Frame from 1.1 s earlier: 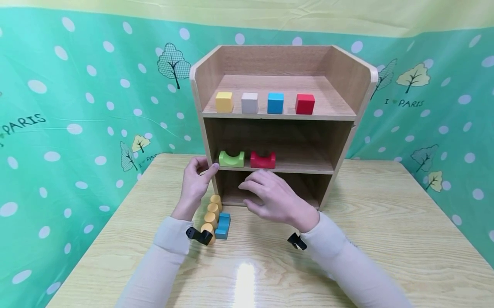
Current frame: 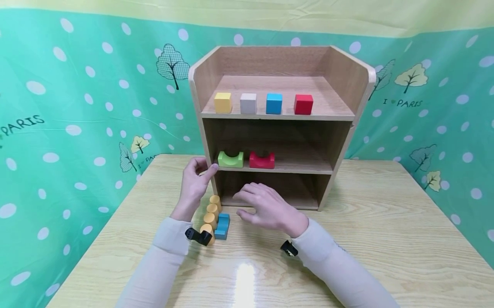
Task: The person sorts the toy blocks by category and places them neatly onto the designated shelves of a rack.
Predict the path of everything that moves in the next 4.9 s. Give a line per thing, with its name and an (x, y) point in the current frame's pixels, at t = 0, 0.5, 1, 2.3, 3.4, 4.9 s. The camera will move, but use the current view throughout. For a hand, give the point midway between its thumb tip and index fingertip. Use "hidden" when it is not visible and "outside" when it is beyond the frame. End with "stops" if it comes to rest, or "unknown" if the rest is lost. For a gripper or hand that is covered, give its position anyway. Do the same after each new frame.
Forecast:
right hand: (232, 208) (229, 213) (226, 217) (214, 229) (220, 231) (228, 230)

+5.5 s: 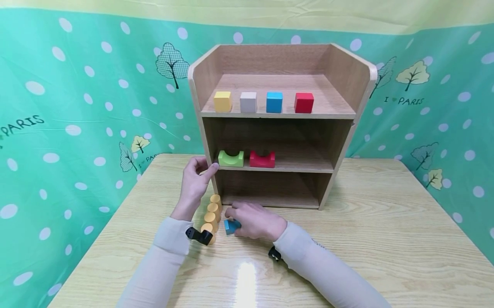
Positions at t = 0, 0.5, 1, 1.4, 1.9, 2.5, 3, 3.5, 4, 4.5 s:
blue arch block: (232, 226) (232, 226) (234, 225) (236, 220) (243, 212) (252, 205) (264, 198) (277, 188) (286, 179) (295, 169)
right hand: (228, 230) (229, 230) (230, 228) (231, 223) (236, 215) (246, 209) (259, 200) (272, 193) (280, 183) (289, 172)

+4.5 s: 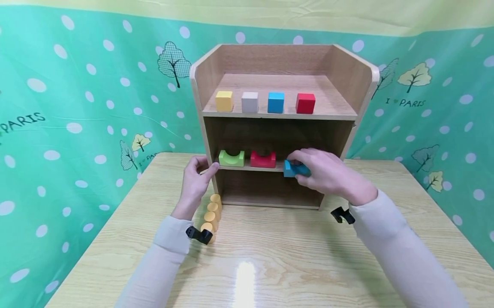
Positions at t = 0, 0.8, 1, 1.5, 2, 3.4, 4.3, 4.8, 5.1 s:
right hand: (290, 172) (291, 162) (291, 163) (291, 161) (290, 163) (256, 195) (235, 209) (228, 212) (222, 217)

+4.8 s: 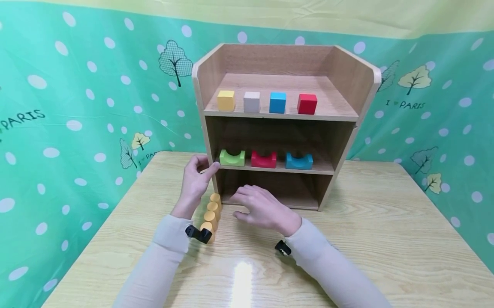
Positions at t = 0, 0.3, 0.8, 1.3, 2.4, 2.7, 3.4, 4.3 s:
orange wooden cylinder: (208, 231) (208, 231) (208, 231) (208, 231) (210, 234) (213, 234) (217, 232) (221, 227)
right hand: (228, 211) (222, 216) (212, 226) (206, 233) (209, 234) (212, 235) (214, 235) (216, 232)

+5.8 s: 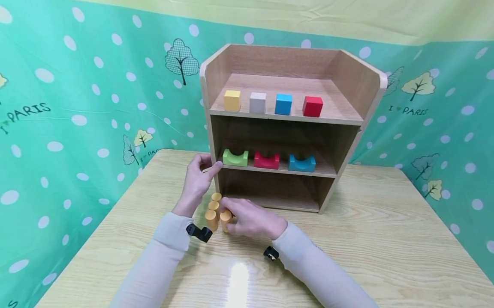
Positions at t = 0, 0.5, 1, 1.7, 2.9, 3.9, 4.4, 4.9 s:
orange wooden cylinder: (226, 221) (229, 210) (233, 199) (231, 192) stops
right hand: (220, 222) (223, 211) (227, 199) (226, 191) (227, 191) (229, 193) (224, 198) (217, 208)

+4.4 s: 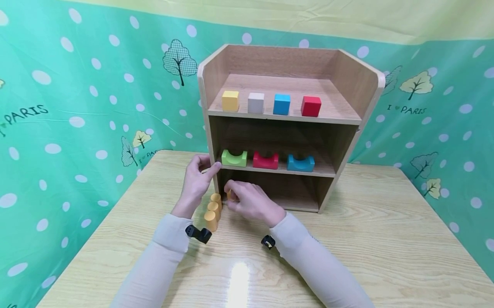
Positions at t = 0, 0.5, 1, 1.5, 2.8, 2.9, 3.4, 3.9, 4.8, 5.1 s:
orange wooden cylinder: (211, 221) (211, 221) (211, 221) (210, 221) (214, 222) (214, 222) (215, 222) (219, 220) (224, 217) (224, 218)
right hand: (223, 199) (216, 208) (209, 217) (206, 222) (211, 222) (211, 223) (210, 223) (215, 221) stops

